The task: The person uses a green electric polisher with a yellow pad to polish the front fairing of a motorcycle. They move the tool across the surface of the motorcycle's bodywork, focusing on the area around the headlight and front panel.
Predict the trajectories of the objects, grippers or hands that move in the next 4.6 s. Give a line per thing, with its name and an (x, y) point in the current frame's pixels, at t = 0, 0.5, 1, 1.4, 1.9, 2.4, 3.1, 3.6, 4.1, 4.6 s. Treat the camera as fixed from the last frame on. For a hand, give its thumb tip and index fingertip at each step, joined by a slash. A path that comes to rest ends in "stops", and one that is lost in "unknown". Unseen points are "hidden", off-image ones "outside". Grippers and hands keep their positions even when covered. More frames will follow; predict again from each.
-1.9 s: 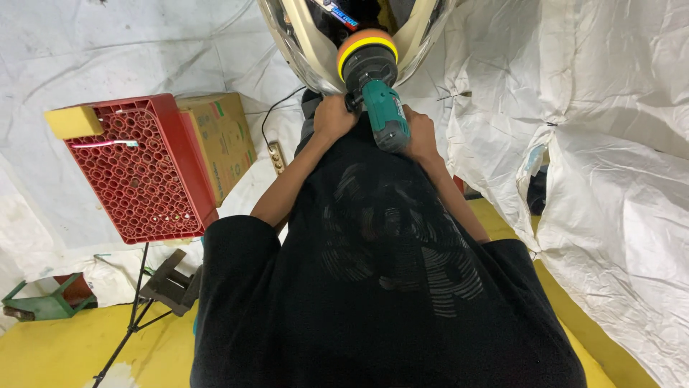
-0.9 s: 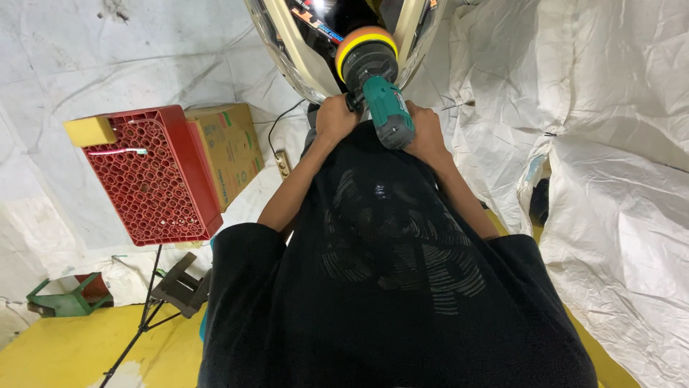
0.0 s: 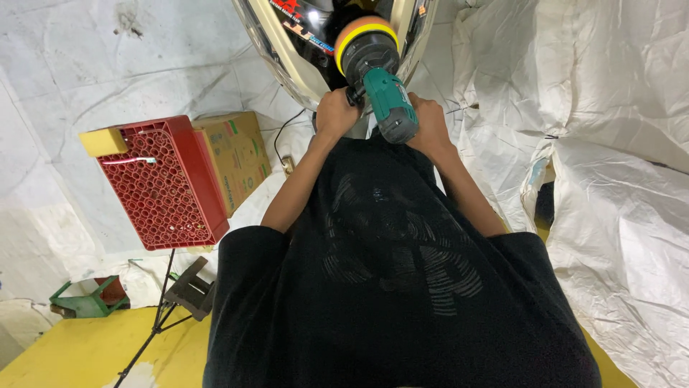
green electric polisher with yellow pad: (378, 80) (382, 74) (387, 68) (392, 58) (396, 55) (395, 56) (388, 55) (383, 55) (380, 55) (378, 55)
left hand: (360, 99)/(354, 95) (364, 94)/(357, 91) (370, 89)/(361, 85) (372, 82)/(362, 77) (371, 83)/(364, 76) (368, 86)/(362, 78) (365, 84)/(357, 76) (367, 80)/(355, 75) (363, 81)/(354, 75) (360, 81)/(352, 75)
right hand: (397, 118)/(408, 107) (399, 114)/(413, 105) (404, 113)/(417, 101) (409, 105)/(419, 87) (410, 100)/(420, 86) (406, 101)/(418, 89) (401, 103)/(412, 89) (398, 104)/(409, 90) (392, 105)/(405, 91) (388, 108)/(401, 94)

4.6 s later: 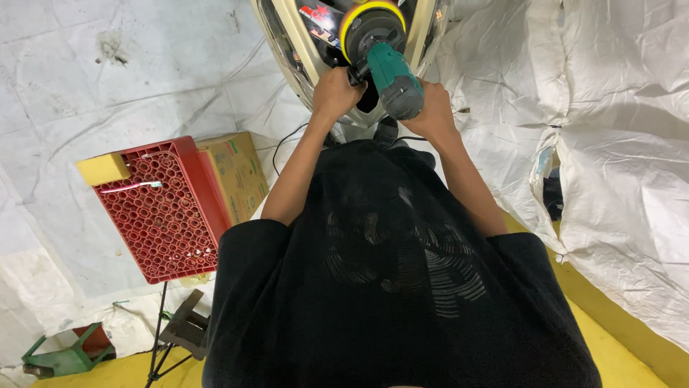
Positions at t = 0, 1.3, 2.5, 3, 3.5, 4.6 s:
green electric polisher with yellow pad: (381, 57) (376, 55) (356, 100) (367, 100) (371, 96) (391, 101)
left hand: (365, 83)/(356, 79) (359, 82)/(349, 78) (353, 95)/(343, 85) (355, 100)/(344, 97) (349, 132)/(340, 127) (354, 108)/(353, 86)

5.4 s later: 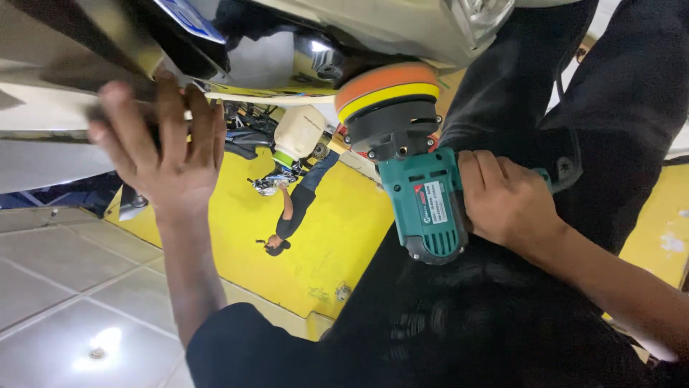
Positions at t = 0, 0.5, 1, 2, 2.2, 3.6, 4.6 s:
green electric polisher with yellow pad: (410, 162) (417, 169) (418, 165) (409, 158) (411, 156) (411, 141) (416, 136)
left hand: (212, 115)/(184, 91) (285, 156)/(278, 158) (224, 122)/(178, 105) (227, 123)/(231, 137) (219, 105)/(196, 122) (227, 72)/(234, 65) (231, 71)/(230, 76)
right hand: (465, 187)/(466, 156) (478, 191)/(473, 157) (483, 192)/(475, 157) (476, 183)/(465, 145) (477, 178)/(468, 140) (478, 177)/(473, 139) (465, 177)/(469, 136)

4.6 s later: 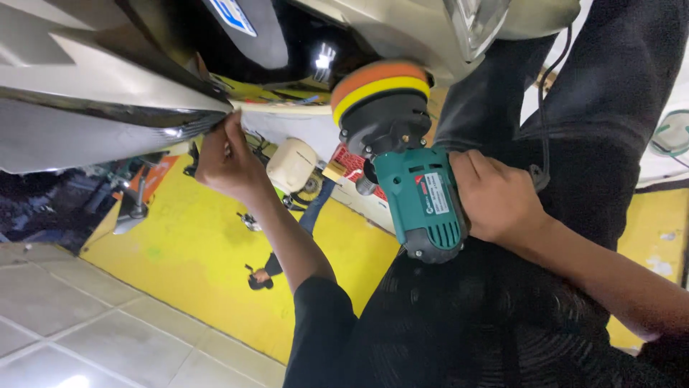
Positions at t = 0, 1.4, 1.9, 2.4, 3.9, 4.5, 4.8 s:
green electric polisher with yellow pad: (405, 158) (430, 156) (433, 152) (435, 166) (423, 122) (469, 134) (477, 132)
left hand: (230, 110)/(229, 115) (251, 108)/(252, 95) (309, 139)/(309, 137) (414, 190)/(408, 172) (428, 141)/(425, 127) (468, 144)/(465, 122) (486, 139)/(481, 112)
right hand: (453, 195)/(454, 156) (483, 204)/(488, 157) (487, 202)/(492, 152) (504, 213)/(502, 164) (444, 205)/(471, 181) (484, 219)/(507, 202) (478, 232)/(504, 220)

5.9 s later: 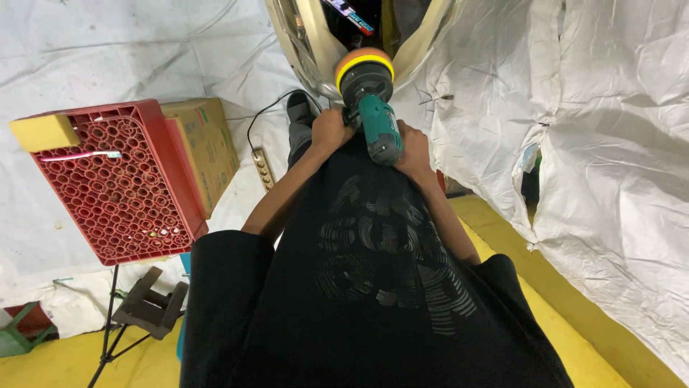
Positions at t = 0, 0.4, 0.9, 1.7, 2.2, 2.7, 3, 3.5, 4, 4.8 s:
green electric polisher with yellow pad: (371, 105) (375, 97) (383, 85) (390, 62) (391, 53) (386, 49) (383, 47) (382, 41) stops
left hand: (353, 124)/(344, 116) (358, 117)/(350, 111) (370, 107)/(359, 107) (377, 91)/(368, 88) (376, 91)/(368, 88) (374, 86)/(365, 83) (373, 80)/(366, 77) stops
right hand: (383, 140)/(398, 132) (393, 134)/(404, 120) (407, 121)/(417, 106) (420, 99)/(427, 83) (422, 91)/(430, 73) (415, 89)/(425, 71) (416, 86)/(422, 66) (417, 79)/(419, 59) (412, 79)/(412, 56) (406, 82)/(411, 64)

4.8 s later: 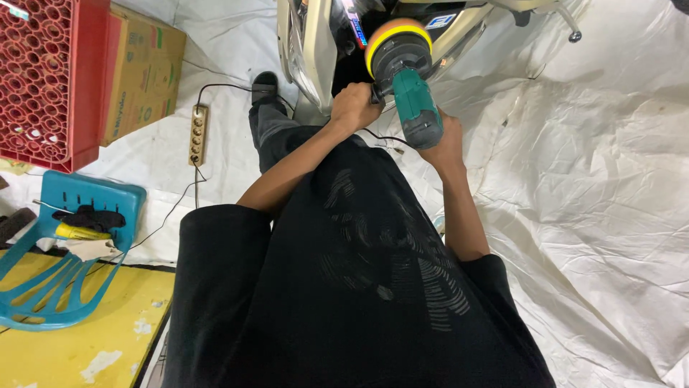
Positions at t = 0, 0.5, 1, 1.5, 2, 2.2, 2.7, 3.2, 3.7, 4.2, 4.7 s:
green electric polisher with yellow pad: (407, 82) (403, 90) (402, 92) (403, 92) (403, 95) (399, 97) (397, 97) (397, 90) stops
right hand: (410, 124)/(421, 113) (406, 134)/(417, 124) (400, 139)/(418, 130) (401, 141)/(419, 133) (397, 141)/(416, 137) (393, 144)/(413, 138) (390, 143)/(410, 140) (391, 143)/(411, 135) (393, 138)/(412, 131) stops

